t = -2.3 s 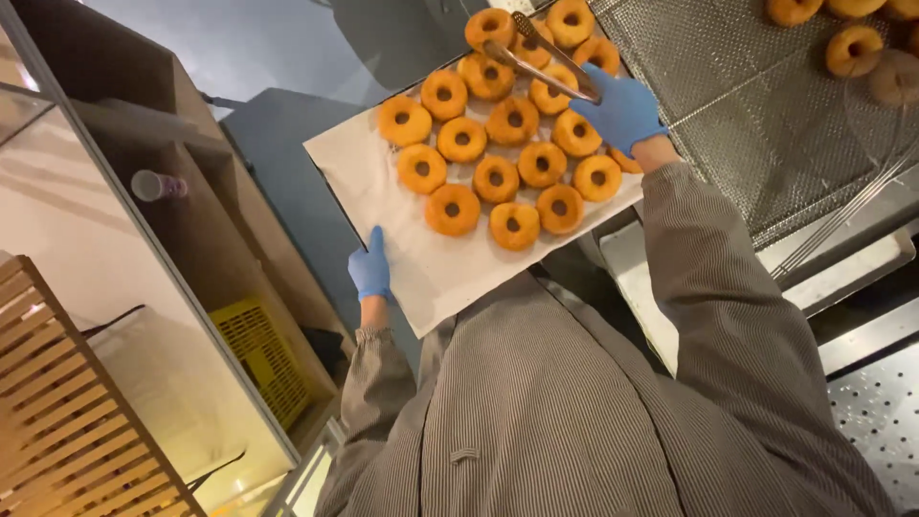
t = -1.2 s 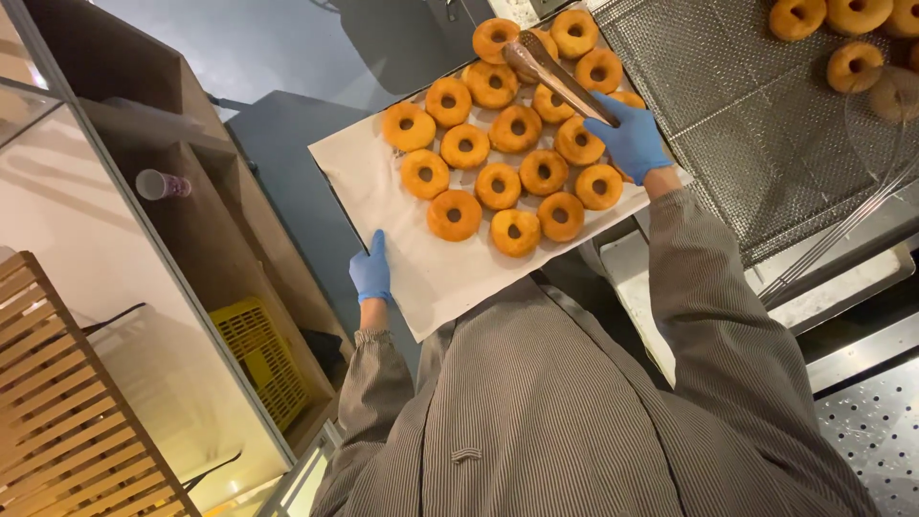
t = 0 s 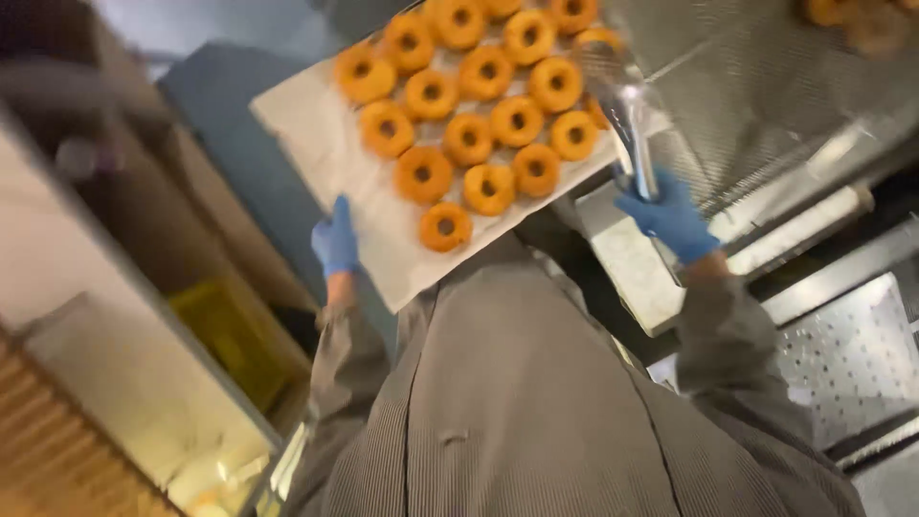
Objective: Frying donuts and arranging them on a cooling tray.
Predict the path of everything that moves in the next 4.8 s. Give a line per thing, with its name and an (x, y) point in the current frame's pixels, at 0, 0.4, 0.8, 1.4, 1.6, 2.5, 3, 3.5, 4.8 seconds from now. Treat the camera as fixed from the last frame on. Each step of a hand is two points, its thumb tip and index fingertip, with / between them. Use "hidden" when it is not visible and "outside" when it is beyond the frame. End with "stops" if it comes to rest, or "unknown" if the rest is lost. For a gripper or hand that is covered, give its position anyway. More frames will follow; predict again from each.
paper-lined tray of donuts: (452, 126) (461, 134) (467, 141) (462, 130) (463, 126) (458, 128) (473, 117) (482, 114) (470, 123)
metal tongs: (626, 122) (777, 49) (772, 1) (389, 137) (384, 113) outside outside (402, 152) (605, 46)
golden ring donut: (445, 227) (446, 234) (445, 245) (450, 232) (452, 229) (437, 230) (451, 227) (461, 220) (443, 229)
golden ring donut: hidden hidden outside (331, 113) (328, 113) (314, 129) (328, 126) (336, 104) (320, 116)
golden ring donut: hidden hidden hidden hidden hidden outside outside (348, 149) (345, 165)
left hand: (341, 203)/(347, 231) (345, 209)/(353, 238) (349, 218)/(353, 244) (349, 203)/(354, 230) (352, 202)/(353, 226) (345, 211)/(349, 230) (353, 208)/(359, 229) (351, 214)/(336, 201) (326, 210)/(333, 204)
right hand: (626, 203)/(625, 176) (742, 101)/(793, 86) (742, 46)/(790, 33) (440, 168)/(431, 113) (430, 158)/(434, 103) outside (692, 13)/outside (452, 182)/(440, 133) (635, 97)/(642, 51)

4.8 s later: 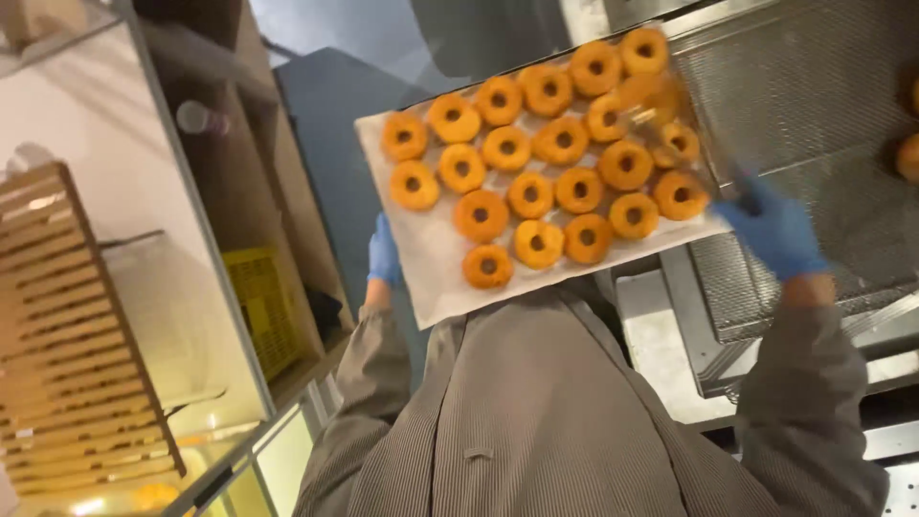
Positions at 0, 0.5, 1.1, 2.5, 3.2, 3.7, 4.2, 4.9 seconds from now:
paper-lined tray of donuts: (538, 175) (527, 156) (526, 176) (544, 149) (541, 154) (547, 151) (536, 149) (534, 150)
metal tongs: (692, 151) (531, 214) (887, 171) (846, 169) (803, 88) (543, 258) (553, 268) (562, 258)
golden ring donut: (487, 266) (492, 253) (484, 266) (501, 244) (494, 249) (507, 240) (496, 239) (500, 235)
golden ring donut: (404, 136) (401, 113) (402, 137) (415, 110) (404, 122) (411, 105) (406, 105) (403, 102)
golden ring donut: (414, 185) (411, 165) (408, 185) (422, 159) (415, 169) (421, 153) stops
golden ring donut: (646, 99) (427, 219) (423, 237) (437, 210) (431, 220) (437, 203) stops
golden ring donut: (909, 158) (909, 158) (909, 158) (860, 82) (804, 40) (469, 243) (450, 256) (449, 252)
left hand: (386, 222)/(392, 217) (395, 214)/(401, 213) (390, 217)/(398, 231) (401, 195)/(412, 208) (395, 204)/(409, 212) (402, 189)/(407, 196) stops
right hand: (710, 206)/(727, 164) (577, 250)/(584, 207) (839, 206)/(892, 199) (824, 222)/(838, 213) (794, 136)/(811, 125) (593, 293)/(584, 245) (600, 298)/(595, 309) (596, 294)/(592, 301)

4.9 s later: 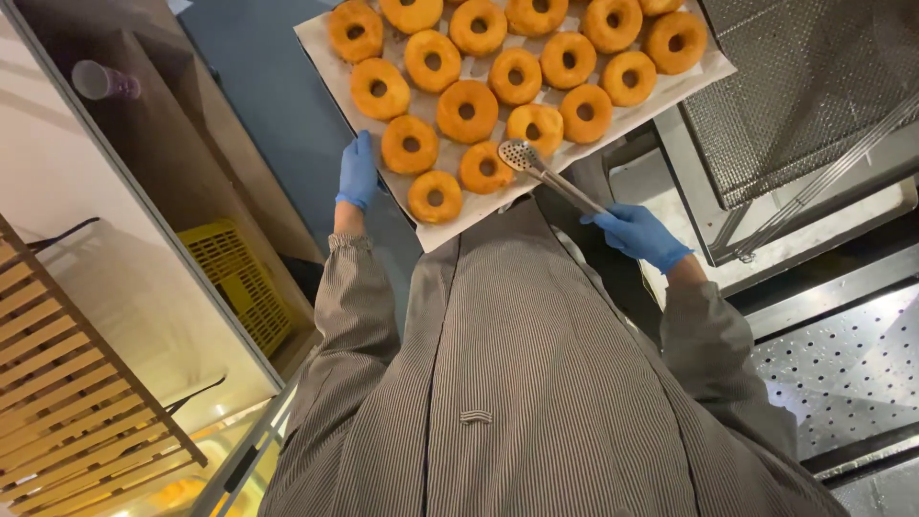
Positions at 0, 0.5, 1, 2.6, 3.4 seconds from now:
paper-lined tray of donuts: (510, 69) (509, 67) (515, 68) outside outside
metal tongs: (557, 182) (551, 201) (763, 172) hidden hidden
golden ring donut: (487, 168) (484, 167) (492, 169) (410, 16) outside
golden ring donut: (355, 32) (351, 30) (368, 32) outside outside
golden ring donut: (379, 89) (375, 87) (389, 90) outside outside
golden ring donut: (409, 145) (408, 143) (417, 145) (304, 19) outside
golden ring donut: (435, 198) (433, 197) (443, 199) (363, 76) outside
left hand: (365, 131)/(376, 144) (363, 128)/(373, 135) (385, 137)/(392, 144) (241, 45)/(245, 40) outside
right hand: (597, 214)/(594, 223) (599, 229)/(590, 225) (712, 205)/(759, 204) outside outside

